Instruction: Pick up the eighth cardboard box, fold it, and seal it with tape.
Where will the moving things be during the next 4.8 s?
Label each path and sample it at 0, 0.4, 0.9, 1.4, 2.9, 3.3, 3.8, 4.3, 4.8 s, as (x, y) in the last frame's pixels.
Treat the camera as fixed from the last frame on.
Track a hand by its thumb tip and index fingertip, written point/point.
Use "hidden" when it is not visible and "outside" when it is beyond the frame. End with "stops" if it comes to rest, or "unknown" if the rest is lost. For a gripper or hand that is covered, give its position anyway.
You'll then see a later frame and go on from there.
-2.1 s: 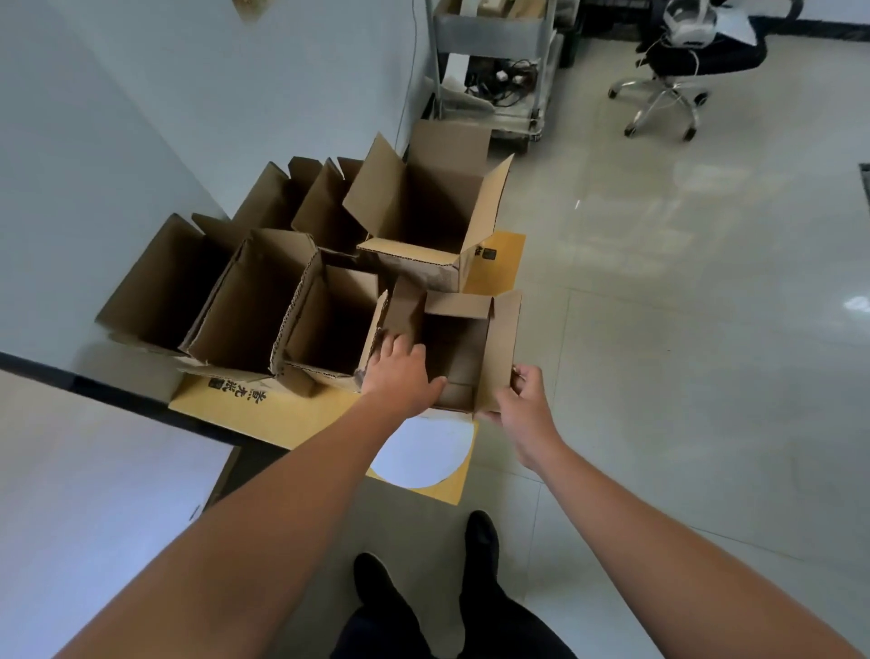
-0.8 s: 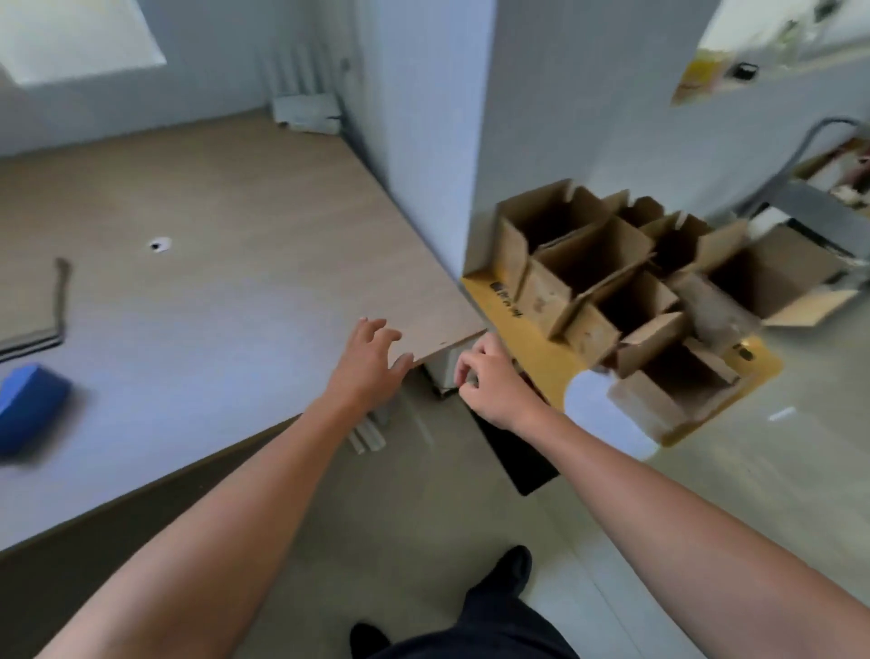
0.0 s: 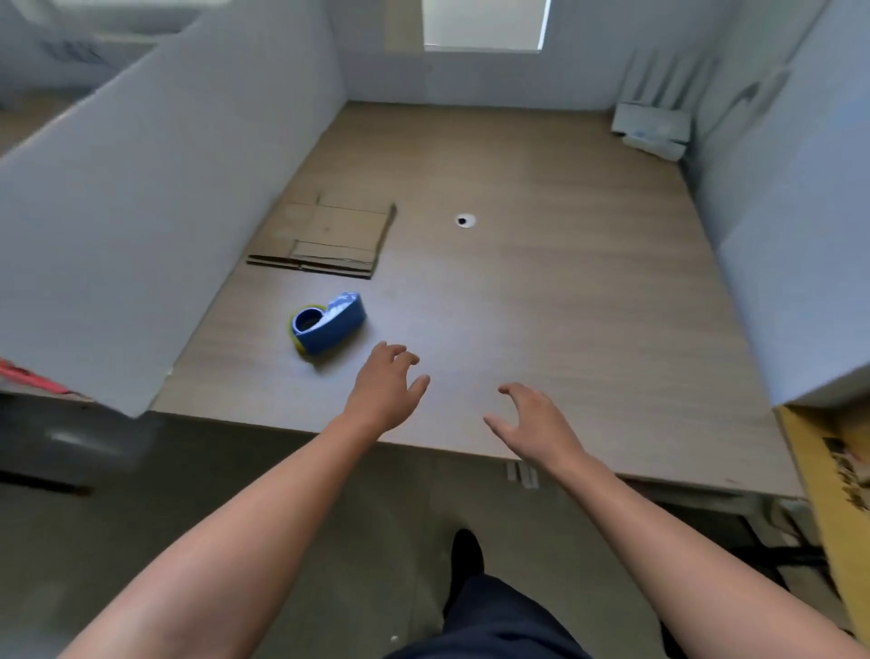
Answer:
cardboard box with white label: (324, 234) (324, 234) (324, 234) (326, 235) (465, 253) (467, 251) (467, 258) (459, 280) (447, 299)
left hand: (424, 372)/(414, 356) (346, 289)/(332, 280) (296, 227)/(273, 226) (304, 222)/(269, 217) (433, 231)/(421, 217) (439, 230)/(433, 195) (436, 226)/(426, 212) (419, 242)/(425, 259) (412, 265)/(413, 284)
right hand: (487, 414)/(500, 388) (412, 297)/(430, 281) (348, 231)/(372, 217) (350, 228)/(375, 218) (503, 247)/(528, 223) (500, 247)/(531, 202) (505, 238)/(525, 218) (510, 256)/(519, 239) (494, 280)/(506, 267)

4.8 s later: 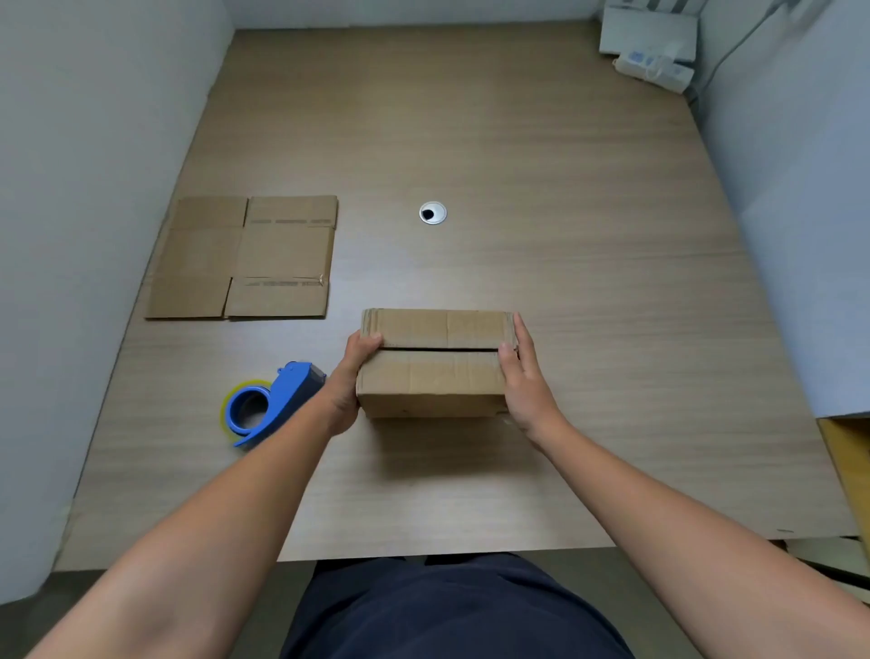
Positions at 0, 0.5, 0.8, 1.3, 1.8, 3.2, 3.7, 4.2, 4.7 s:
cardboard box with white label: (436, 361) (424, 351) (428, 345) (424, 349) (430, 346) (424, 344) (432, 346) stops
blue tape dispenser: (270, 404) (270, 404) (270, 404) (271, 396) (301, 312) (356, 325) (366, 329) stops
left hand: (384, 334)/(387, 341) (378, 328)/(362, 306) (338, 333)/(321, 322) (304, 396)/(272, 365) (325, 330)/(300, 280) (377, 359)/(378, 298) (382, 367)/(390, 305) (386, 368)/(392, 307) (391, 365)/(395, 304)
right hand: (501, 342)/(513, 313) (460, 342)/(461, 308) (417, 359)/(417, 311) (415, 359)/(417, 313) (419, 353)/(425, 307) (488, 319)/(491, 334) (517, 327)/(517, 334) (505, 328)/(504, 347) (530, 317)/(538, 306)

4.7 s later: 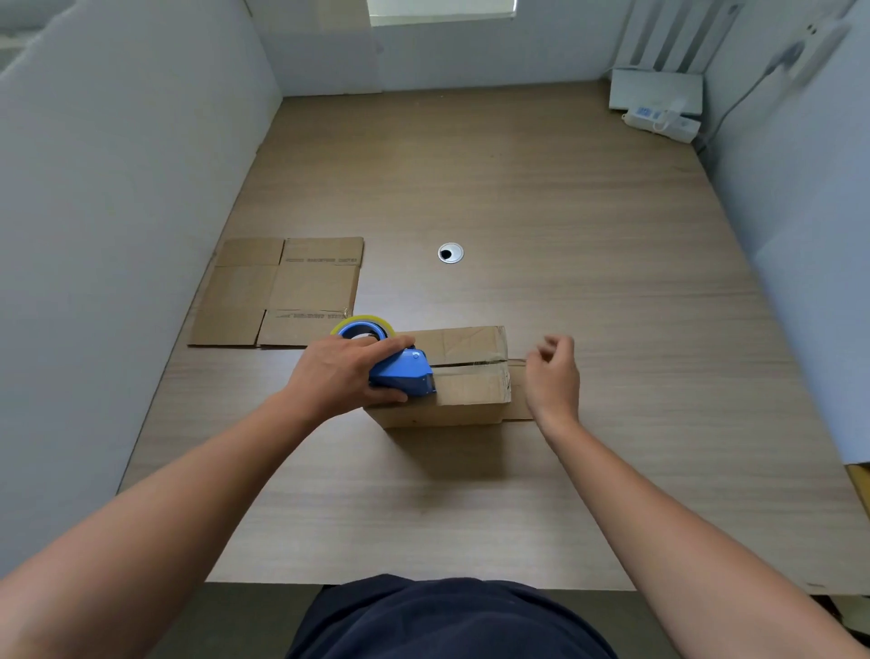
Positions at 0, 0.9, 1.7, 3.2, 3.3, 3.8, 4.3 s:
cardboard box with white label: (443, 375) (434, 370) (426, 369) (407, 384) (409, 384) (408, 381) (421, 372)
blue tape dispenser: (385, 357) (311, 350) (289, 356) (254, 363) (249, 366) (249, 375) (275, 371)
left hand: (402, 391)/(408, 334) (353, 358)/(328, 331) (332, 363)/(304, 354) (300, 358)/(259, 348) (296, 362)/(255, 350) (296, 370)/(261, 357) (316, 375)/(280, 354)
right hand: (536, 350)/(545, 339) (448, 346)/(461, 309) (436, 351)/(453, 320) (341, 367)/(373, 342) (339, 371)/(373, 341) (351, 366)/(375, 342) (396, 422)/(405, 363)

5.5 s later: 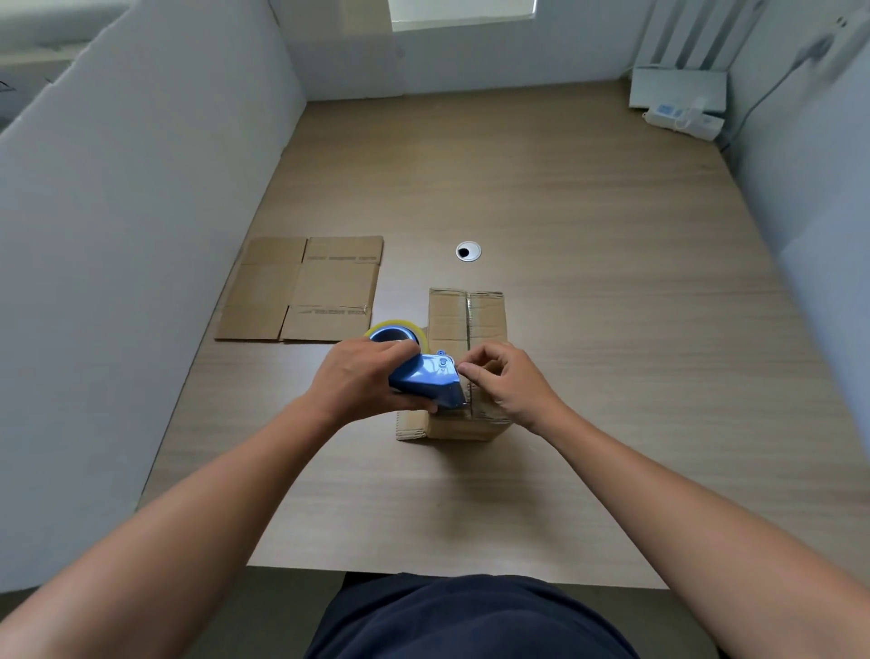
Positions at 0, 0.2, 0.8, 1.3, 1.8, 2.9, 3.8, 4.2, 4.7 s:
cardboard box with white label: (465, 356) (465, 356) (465, 356) (465, 356) (465, 356) (433, 351) (436, 354) (439, 376) (438, 376)
blue tape dispenser: (415, 367) (418, 368) (364, 408) (360, 411) (368, 414) (327, 412) (339, 401) (306, 412) (315, 414)
left hand: (434, 401)/(404, 362) (434, 403)/(405, 361) (388, 422)/(375, 384) (390, 423)/(369, 390) (398, 426)/(370, 394) (350, 424)/(335, 392) (367, 409)/(335, 381) (333, 415)/(297, 394) (346, 414)/(303, 396)
right hand: (460, 368)/(461, 371) (466, 364)/(472, 372) (538, 408)/(546, 422) (526, 418)/(531, 433) (495, 405)/(511, 420) (412, 406)/(408, 360) (394, 401)/(413, 349) (390, 414)/(413, 362) (403, 436)/(389, 419)

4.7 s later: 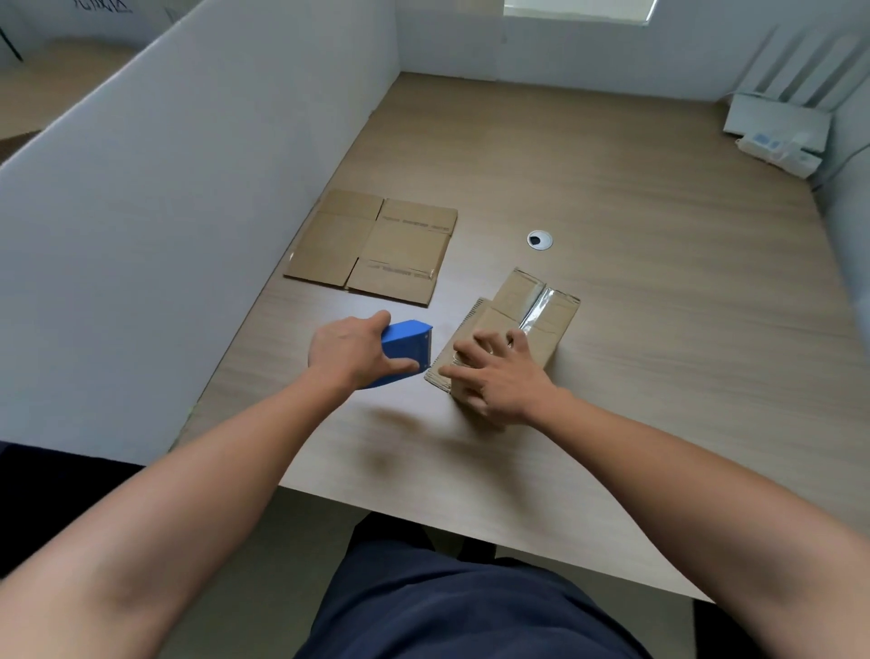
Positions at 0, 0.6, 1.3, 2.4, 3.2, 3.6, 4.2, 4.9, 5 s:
cardboard box with white label: (514, 340) (519, 338) (504, 380) (489, 355) stops
blue tape dispenser: (387, 353) (384, 336) (396, 318) (451, 333) (461, 331) (432, 353) (379, 372) (388, 364) (387, 364)
left hand: (416, 360)/(379, 335) (414, 346)/(375, 323) (419, 334)/(381, 308) (450, 378)/(432, 326) (463, 374)/(438, 329) (435, 379)/(418, 333) (396, 392)/(386, 361) (411, 385)/(394, 352) (411, 384)/(394, 351)
right hand: (464, 392)/(451, 375) (449, 368)/(452, 341) (500, 334)/(513, 295) (487, 354)/(476, 333) (496, 333)/(496, 332) (524, 371)/(524, 376) (522, 403)/(517, 403) (521, 394)/(536, 401) (529, 392)/(549, 379)

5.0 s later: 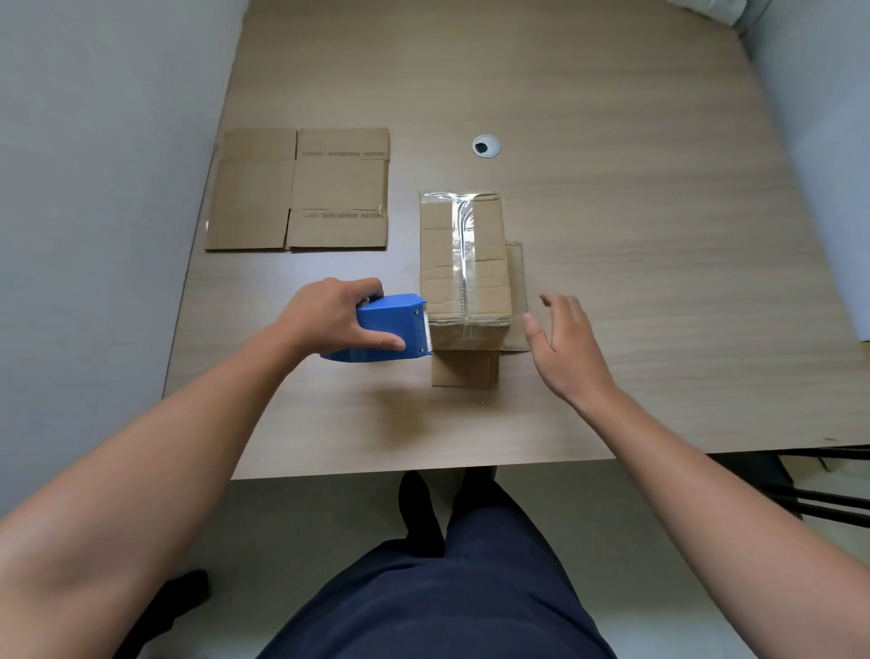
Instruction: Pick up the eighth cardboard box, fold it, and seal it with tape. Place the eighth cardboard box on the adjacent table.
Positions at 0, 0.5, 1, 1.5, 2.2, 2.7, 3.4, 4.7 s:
cardboard box with white label: (466, 279) (466, 276) (465, 281) (465, 276) (464, 278) (466, 279) (454, 270) (512, 228)
blue tape dispenser: (379, 329) (380, 334) (371, 335) (345, 323) (321, 287) (319, 324) (320, 339) (320, 339)
left hand: (407, 342)/(375, 310) (402, 346)/(374, 317) (394, 347)/(368, 310) (371, 332)/(339, 303) (346, 297)/(308, 273) (343, 327)/(316, 324) (407, 292)/(394, 264) (488, 237)/(453, 212)
right hand: (527, 317)/(541, 298) (465, 318)/(455, 285) (442, 323)/(438, 275) (436, 321)/(435, 276) (431, 317)/(431, 274) (413, 309)/(434, 269) (491, 292)/(514, 262) (566, 251)/(568, 248)

